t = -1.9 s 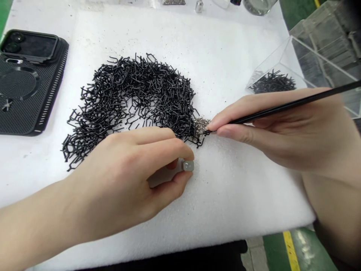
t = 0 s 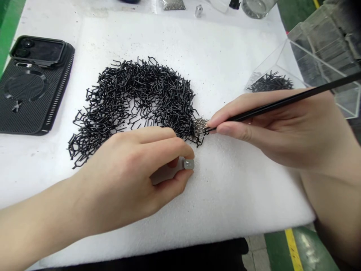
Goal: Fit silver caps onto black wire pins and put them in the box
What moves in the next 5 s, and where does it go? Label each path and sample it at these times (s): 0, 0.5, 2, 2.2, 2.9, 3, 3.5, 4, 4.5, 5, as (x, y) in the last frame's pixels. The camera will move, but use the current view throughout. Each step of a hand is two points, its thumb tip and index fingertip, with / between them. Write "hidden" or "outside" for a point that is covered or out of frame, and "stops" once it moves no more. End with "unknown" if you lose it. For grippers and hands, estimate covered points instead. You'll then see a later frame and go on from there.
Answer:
black tweezers: (283, 103) (282, 105) (285, 103) (271, 126) (264, 140) (263, 137) (264, 138) (267, 137) stops
left hand: (181, 162)/(187, 164) (181, 161)/(188, 163) (183, 163)/(190, 162) (192, 167)/(195, 159) (183, 162)/(184, 169) (184, 162)/(186, 168) (184, 162)/(189, 164) (186, 162)/(187, 167) stops
right hand: (208, 128)/(208, 132) (207, 131)/(207, 133) (211, 129)/(215, 129) (208, 152)/(211, 153) (204, 160)/(205, 163) (205, 158)/(206, 163) (205, 160)/(205, 163) (207, 161)/(208, 163) (207, 165)/(207, 168) (207, 163)/(207, 169)

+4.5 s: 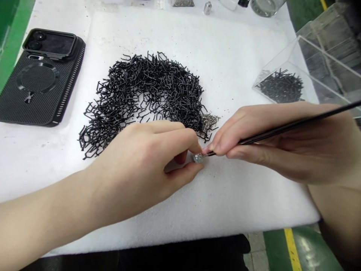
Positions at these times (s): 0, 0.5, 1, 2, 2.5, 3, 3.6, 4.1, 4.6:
black tweezers: (285, 128) (283, 127) (280, 130) (301, 88) (301, 95) (310, 92) (305, 99) (304, 93) (309, 94)
left hand: (193, 155)/(195, 159) (194, 155)/(196, 160) (193, 157)/(193, 162) (193, 155)/(189, 160) (193, 160)/(194, 159) (188, 156)/(194, 159) (186, 157)/(188, 162) (194, 160)/(193, 159) (193, 153)/(190, 160)
right hand: (216, 158)/(217, 160) (217, 156)/(217, 161) (217, 156)/(219, 163) (222, 125)/(231, 124) (218, 124)/(221, 125) (219, 122)/(218, 125) (219, 123)/(219, 123) (218, 122)/(218, 120) (228, 121)/(231, 122)

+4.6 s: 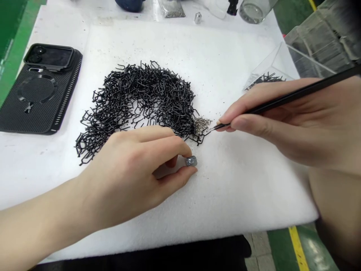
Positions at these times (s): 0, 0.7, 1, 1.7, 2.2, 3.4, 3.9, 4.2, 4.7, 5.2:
black tweezers: (288, 98) (257, 136) (256, 139) (253, 137) (254, 141) (248, 138) (249, 138) (250, 140) (251, 142) (249, 139)
left hand: (186, 156)/(184, 163) (188, 160)/(184, 163) (189, 161)/(184, 162) (193, 161)/(185, 166) (192, 160)/(184, 168) (195, 163)/(181, 168) (195, 166)/(178, 172) (192, 159)/(177, 170) (194, 163)/(178, 171) (191, 161)/(178, 170)
right hand: (218, 124)/(220, 125) (210, 161)/(208, 161) (211, 162)/(209, 161) (211, 159)/(210, 158) (212, 161)/(208, 161) (211, 154)/(209, 157) (209, 153)/(207, 158) (213, 158)/(207, 159) (212, 156)/(206, 160) (210, 156)/(209, 160)

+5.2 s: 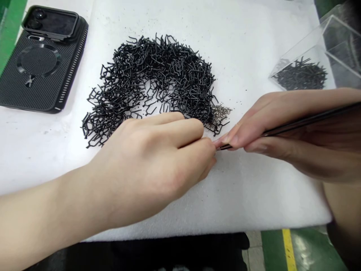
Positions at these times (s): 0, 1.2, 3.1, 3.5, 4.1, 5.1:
small silver metal holder block: hidden hidden (212, 152) (207, 149) (206, 149) (208, 123)
left hand: (208, 151)/(189, 161) (208, 152)/(189, 162) (211, 150)/(197, 154) (204, 150)/(197, 153) (200, 153)/(197, 151) (205, 148)/(234, 123)

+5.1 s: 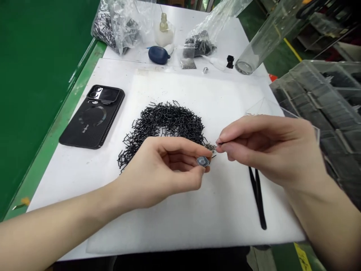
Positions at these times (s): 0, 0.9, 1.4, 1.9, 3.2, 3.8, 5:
small silver metal holder block: (202, 161) (202, 151) (203, 148) (204, 149) (205, 154) (206, 153) (201, 187)
black forked wire pin: (218, 145) (216, 145) (217, 146) (217, 148) (216, 155) (217, 153) (276, 112)
left hand: (201, 176)/(216, 163) (212, 165)/(213, 147) (214, 163)/(207, 146) (229, 159)/(208, 146) (220, 167)/(209, 148) (235, 177)/(209, 149) (198, 185)/(207, 191)
right hand: (216, 146)/(223, 143) (223, 144)/(219, 156) (220, 146)/(222, 145) (220, 146)/(219, 155) (217, 155)/(224, 162) (218, 155)/(226, 160) (283, 112)/(280, 113)

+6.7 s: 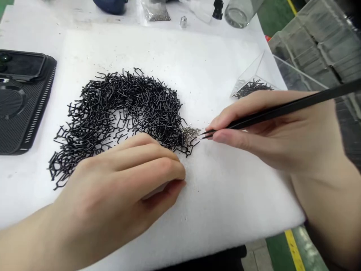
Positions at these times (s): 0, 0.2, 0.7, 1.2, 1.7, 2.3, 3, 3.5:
black tweezers: (282, 110) (273, 109) (263, 117) (261, 119) (264, 120) (255, 148) (247, 155) (245, 153)
left hand: (176, 173)/(182, 184) (178, 176)/(180, 183) (175, 174)/(180, 184) (178, 175)/(179, 183) (177, 176)/(177, 185) (176, 163)/(174, 164) (177, 175)/(184, 156) (178, 170)/(182, 162)
right hand: (204, 135)/(213, 131) (203, 133)/(210, 137) (202, 134)/(204, 136) (203, 134)/(204, 137) (204, 137)/(203, 136) (204, 170)/(203, 168) (202, 175)/(196, 171) (201, 173)/(197, 171)

